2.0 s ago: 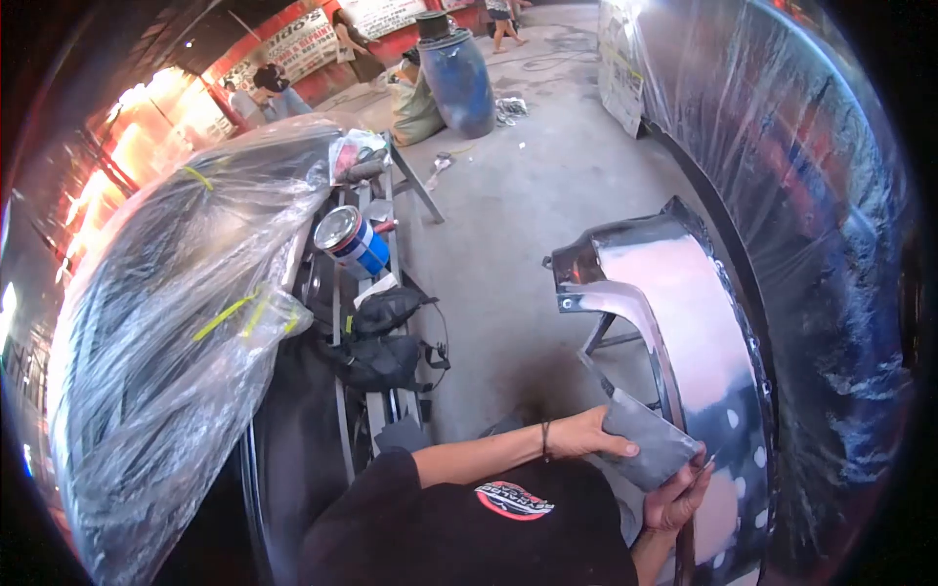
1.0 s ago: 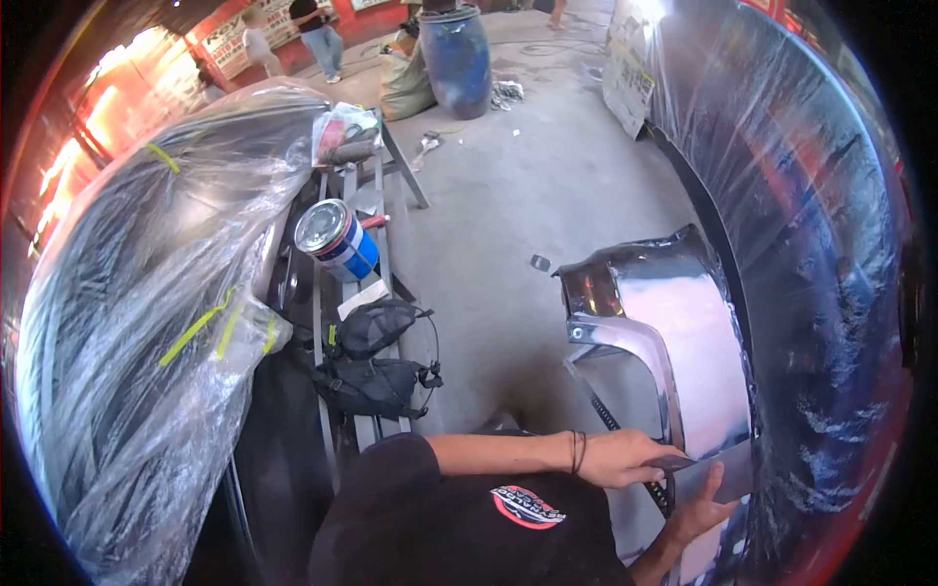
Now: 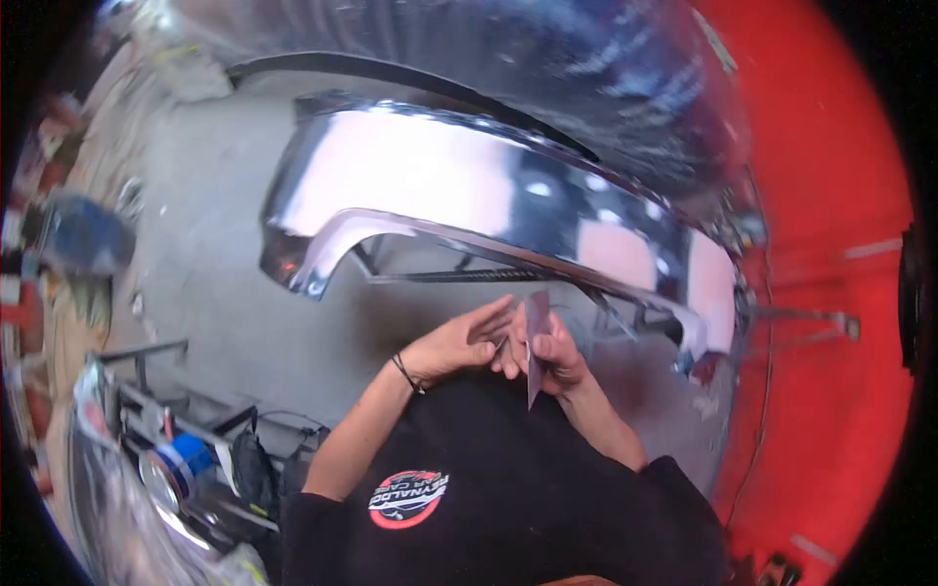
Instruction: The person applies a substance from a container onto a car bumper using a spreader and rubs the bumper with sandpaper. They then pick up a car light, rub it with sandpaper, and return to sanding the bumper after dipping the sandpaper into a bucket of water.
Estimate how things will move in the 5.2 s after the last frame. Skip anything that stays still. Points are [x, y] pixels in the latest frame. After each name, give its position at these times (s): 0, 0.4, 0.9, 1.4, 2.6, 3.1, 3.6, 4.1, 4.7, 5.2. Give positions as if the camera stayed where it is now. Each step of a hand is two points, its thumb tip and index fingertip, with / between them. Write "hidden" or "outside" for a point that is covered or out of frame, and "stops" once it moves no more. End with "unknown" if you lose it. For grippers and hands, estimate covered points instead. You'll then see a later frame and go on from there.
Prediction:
large dark metal spreader: [501, 346] [486, 341] [531, 353] [429, 336] [443, 345] [368, 331] [375, 346] [385, 367] [419, 319] [414, 328]
small light metal spreader: [535, 344] [602, 347] [582, 294] [674, 221] [590, 240] [663, 267] [519, 210] [419, 275] [490, 279] [465, 286]
left hand: [494, 348]/[516, 304] [491, 340]/[492, 320] [533, 365]/[533, 348] [425, 334]/[417, 326] [444, 341]/[438, 335] [359, 330]/[358, 324] [361, 350]/[360, 340] [360, 365]/[370, 348] [427, 329]/[425, 297] [430, 337]/[420, 305]
right hand: [539, 344]/[506, 331] [609, 338]/[593, 331] [578, 298]/[594, 270] [680, 221]/[685, 213] [601, 246]/[600, 220] [668, 273]/[679, 255] [526, 206]/[526, 179] [440, 265]/[426, 253] [482, 281]/[479, 248] [453, 302]/[458, 264]

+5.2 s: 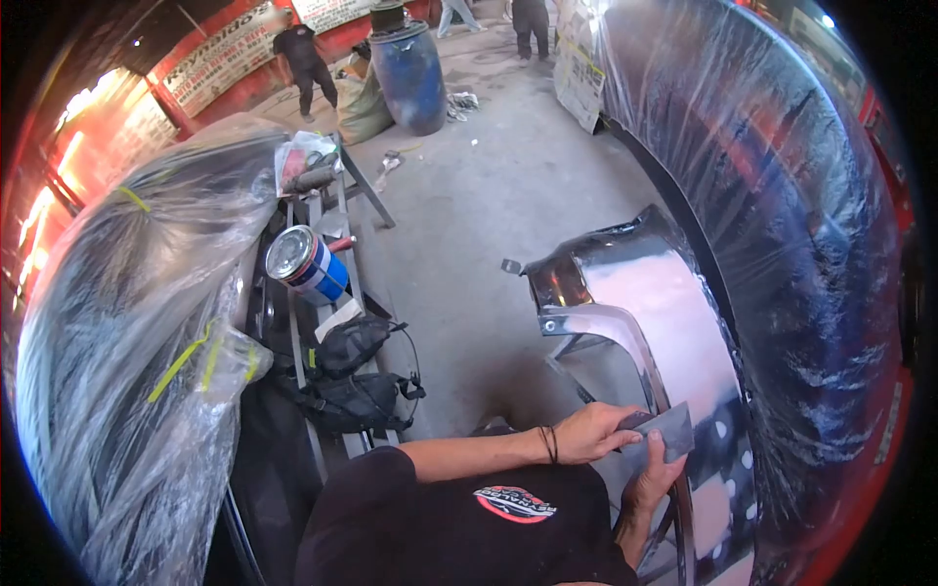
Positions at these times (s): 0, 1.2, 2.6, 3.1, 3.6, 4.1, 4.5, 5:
large dark metal spreader: [633, 423] [570, 411] hidden hidden [501, 186] [558, 379] [553, 381] [548, 382]
small light metal spreader: [668, 434] hidden [426, 41] [426, 35] [483, 168] [572, 337] [567, 360] hidden
left hand: [637, 437]/[649, 416] [555, 420]/[556, 413] [428, 35]/[403, 21] [426, 31]/[413, 24] [476, 173]/[481, 168] [557, 364]/[561, 354] [511, 392]/[516, 389] [544, 381]/[540, 379]
right hand: [659, 434]/[675, 419] [613, 495]/[608, 502] [533, 294]/[544, 289] [531, 283]/[541, 281] [549, 282]/[552, 275] [583, 345]/[580, 356] [581, 383]/[560, 375] [598, 558]/[529, 556]

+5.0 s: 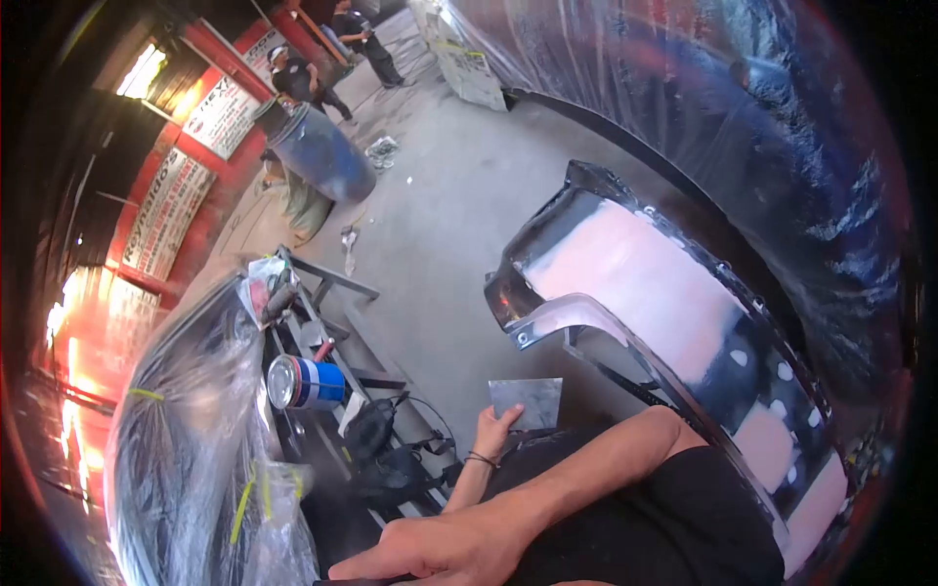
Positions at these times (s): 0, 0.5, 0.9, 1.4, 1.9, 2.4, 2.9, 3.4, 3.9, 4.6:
large dark metal spreader: [526, 403] [525, 390] [552, 389] [545, 410] [625, 486] [614, 579] [612, 578] [603, 577] [606, 575] [609, 569]
small light metal spreader: hidden hidden hidden [592, 441] [642, 495] [626, 584] [614, 578] hidden hidden hidden
left hand: [520, 405]/[518, 403] [517, 395]/[514, 392] [546, 392]/[545, 385] [544, 410]/[551, 408] [621, 511]/[622, 504] outside [615, 584]/[609, 582] [606, 579]/[604, 577] [611, 579]/[607, 579] [614, 573]/[611, 572]
right hand: outside [383, 585]/[347, 581] [425, 541]/[355, 508] [601, 455]/[602, 434] [647, 513]/[646, 515] outside [663, 496]/[661, 495] [667, 491]/[668, 482] [661, 465]/[664, 455] [656, 495]/[653, 487]

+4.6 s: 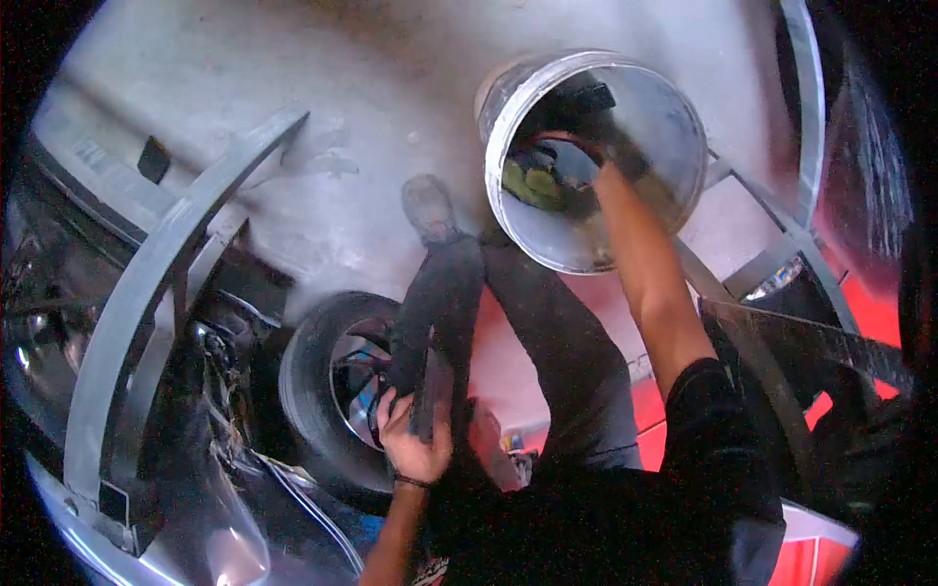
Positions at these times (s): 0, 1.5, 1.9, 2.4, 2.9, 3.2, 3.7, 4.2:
large dark metal spreader: [428, 390] [442, 378] [421, 438] [355, 546] hidden hidden hidden hidden
small light metal spreader: hidden [447, 382] [435, 443] [369, 547] hidden hidden hidden hidden
green cloth: [533, 183] [660, 197] [747, 295] hidden hidden hidden hidden hidden
left hand: [441, 409]/[433, 398] [449, 400]/[424, 396] [436, 450]/[432, 435] [370, 561]/[363, 533] unknown
right hand: [541, 162]/[533, 140] [711, 236]/[689, 210] [793, 328]/[777, 280] [715, 448]/[705, 448] [675, 534]/[674, 487] unknown

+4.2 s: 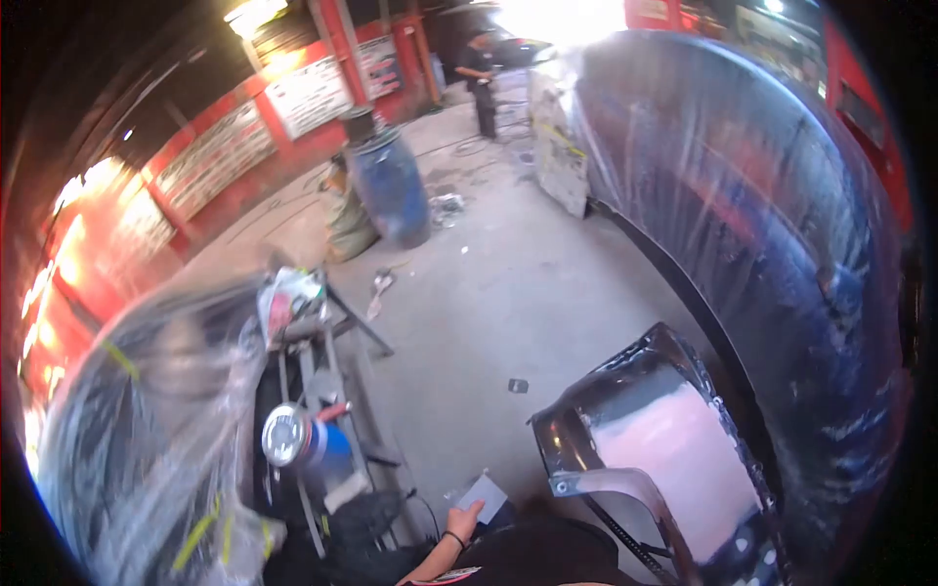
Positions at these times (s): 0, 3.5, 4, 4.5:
large dark metal spreader: [475, 501] [494, 197] [563, 226] [517, 231]
small light metal spreader: [482, 498] [491, 201] [553, 226] [512, 224]
left hand: [481, 500]/[480, 499] [489, 197]/[487, 204] [550, 221]/[553, 228] [515, 218]/[514, 227]
right hand: [628, 526]/[635, 535] [503, 163]/[500, 163] [489, 256]/[492, 263] [482, 208]/[481, 225]

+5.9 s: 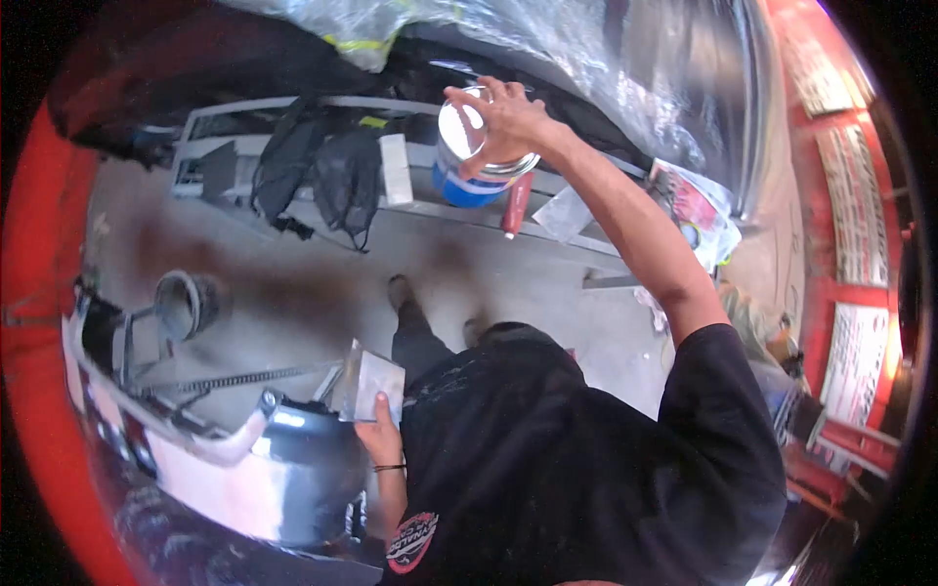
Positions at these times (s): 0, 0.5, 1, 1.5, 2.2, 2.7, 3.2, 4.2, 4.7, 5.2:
large dark metal spreader: [359, 381] [339, 291] [425, 227] [491, 205] [306, 325] [181, 322] [143, 331] [205, 404] [185, 452] [239, 387]
small light metal spreader: [380, 387] [353, 300] [451, 236] [617, 179] [301, 227] [239, 228] [172, 350] [188, 382] [178, 390] [172, 396]
round metal can lid: [481, 129] [593, 124] [586, 194] [543, 214] [390, 292] hidden hidden hidden hidden hidden
left hand: [378, 394]/[375, 392] [354, 306]/[348, 307] [448, 248]/[432, 235] [506, 213]/[494, 197] [314, 350]/[296, 301] [189, 348]/[188, 327] [167, 393]/[172, 341] [203, 401]/[198, 385] [184, 456]/[186, 449] [243, 391]/[247, 395]
right hand: [473, 173]/[451, 94] [576, 152]/[586, 85] [571, 213]/[583, 183] [631, 182]/[616, 168] [304, 236]/[294, 241] [215, 224]/[241, 201] [163, 361]/[168, 324] [189, 394]/[187, 372] [165, 401]/[177, 394] [161, 398]/[175, 397]

